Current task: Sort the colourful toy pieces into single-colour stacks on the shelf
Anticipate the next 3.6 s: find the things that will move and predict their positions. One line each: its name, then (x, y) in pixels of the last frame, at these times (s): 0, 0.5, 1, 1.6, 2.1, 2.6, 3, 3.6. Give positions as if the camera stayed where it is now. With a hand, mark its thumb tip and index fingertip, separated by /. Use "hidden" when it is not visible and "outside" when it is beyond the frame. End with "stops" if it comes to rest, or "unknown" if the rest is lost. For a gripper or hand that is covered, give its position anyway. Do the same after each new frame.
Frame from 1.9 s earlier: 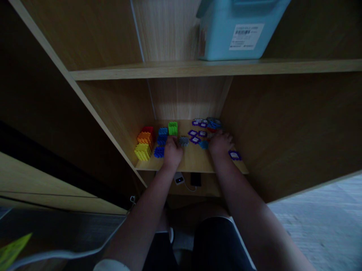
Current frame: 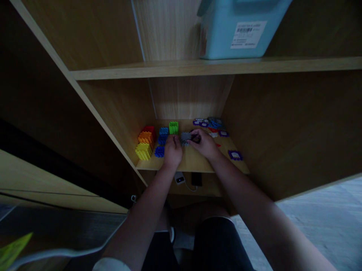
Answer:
right hand: (188, 141)/(192, 135) (187, 143)/(190, 138) (188, 144)/(189, 138) (187, 145)/(189, 138) (187, 145)/(188, 138) (186, 144)/(189, 137) (203, 130)/(203, 132) (211, 130)/(213, 131)

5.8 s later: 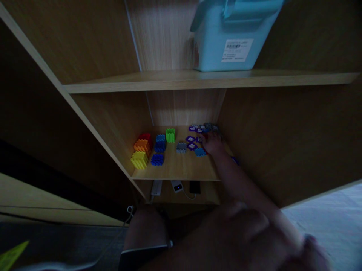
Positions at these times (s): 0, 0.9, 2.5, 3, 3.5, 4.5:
left hand: (263, 250)/(277, 242) (181, 147)/(183, 149) stops

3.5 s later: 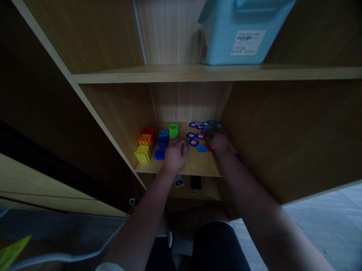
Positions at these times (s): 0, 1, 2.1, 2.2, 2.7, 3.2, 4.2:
left hand: (185, 145)/(187, 147) (184, 145)/(186, 147) (177, 138)/(179, 139) (177, 138)/(180, 140) (178, 138)/(180, 140) (178, 138)/(180, 140) (181, 139)/(179, 134)
right hand: (209, 136)/(211, 136) (210, 136)/(212, 136) (187, 145)/(189, 139) (187, 146)/(189, 139) stops

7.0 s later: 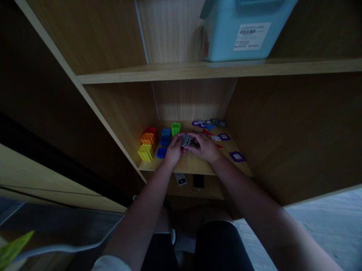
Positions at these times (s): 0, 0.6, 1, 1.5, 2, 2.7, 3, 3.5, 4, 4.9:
grey toy piece: (188, 139) (191, 139) (194, 132) (190, 137) (189, 138) (187, 141) (187, 142) (187, 145) (188, 143) (189, 138)
right hand: (186, 147)/(186, 135) (188, 145)/(189, 132) (193, 138)/(196, 126) (191, 141)/(190, 134) (190, 142)/(190, 138) (189, 147)/(189, 144) (190, 148)/(189, 142) (189, 153)/(186, 144) (188, 149)/(186, 142) (189, 146)/(190, 137)

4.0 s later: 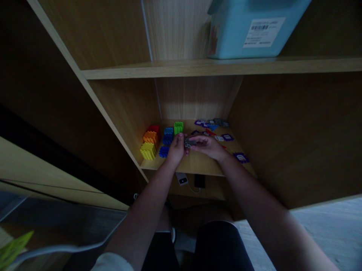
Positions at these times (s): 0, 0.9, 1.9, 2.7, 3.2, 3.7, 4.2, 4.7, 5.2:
grey toy piece: (191, 142) (192, 138) (191, 138) (191, 138) (191, 138) (190, 139) (193, 135) (195, 134) (190, 138)
left hand: (182, 132)/(187, 136) (188, 137)/(186, 135) (187, 137)/(185, 135) (184, 135)/(185, 136) (178, 136)/(182, 136) (180, 137)/(184, 137) (181, 139)/(184, 138) (184, 145)/(187, 138) (182, 147)/(187, 137)
right hand: (191, 149)/(189, 141) (192, 146)/(193, 137) (192, 145)/(192, 137) (192, 144)/(193, 137) (191, 143)/(192, 136) (191, 144)/(191, 137) (193, 139)/(196, 133) (195, 138)/(199, 132) (191, 143)/(193, 136)

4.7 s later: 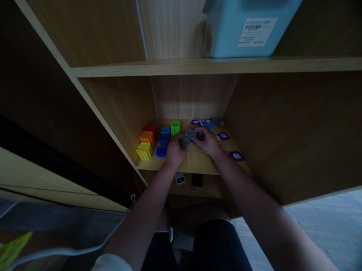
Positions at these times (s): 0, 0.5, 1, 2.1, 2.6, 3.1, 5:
grey toy piece: (191, 133) (187, 138) stops
right hand: (191, 137)/(195, 131) (188, 143)/(189, 135) (188, 144)/(188, 136) (189, 148)/(188, 135) (189, 148)/(188, 135) (188, 148)/(188, 136) (214, 121)/(212, 120)

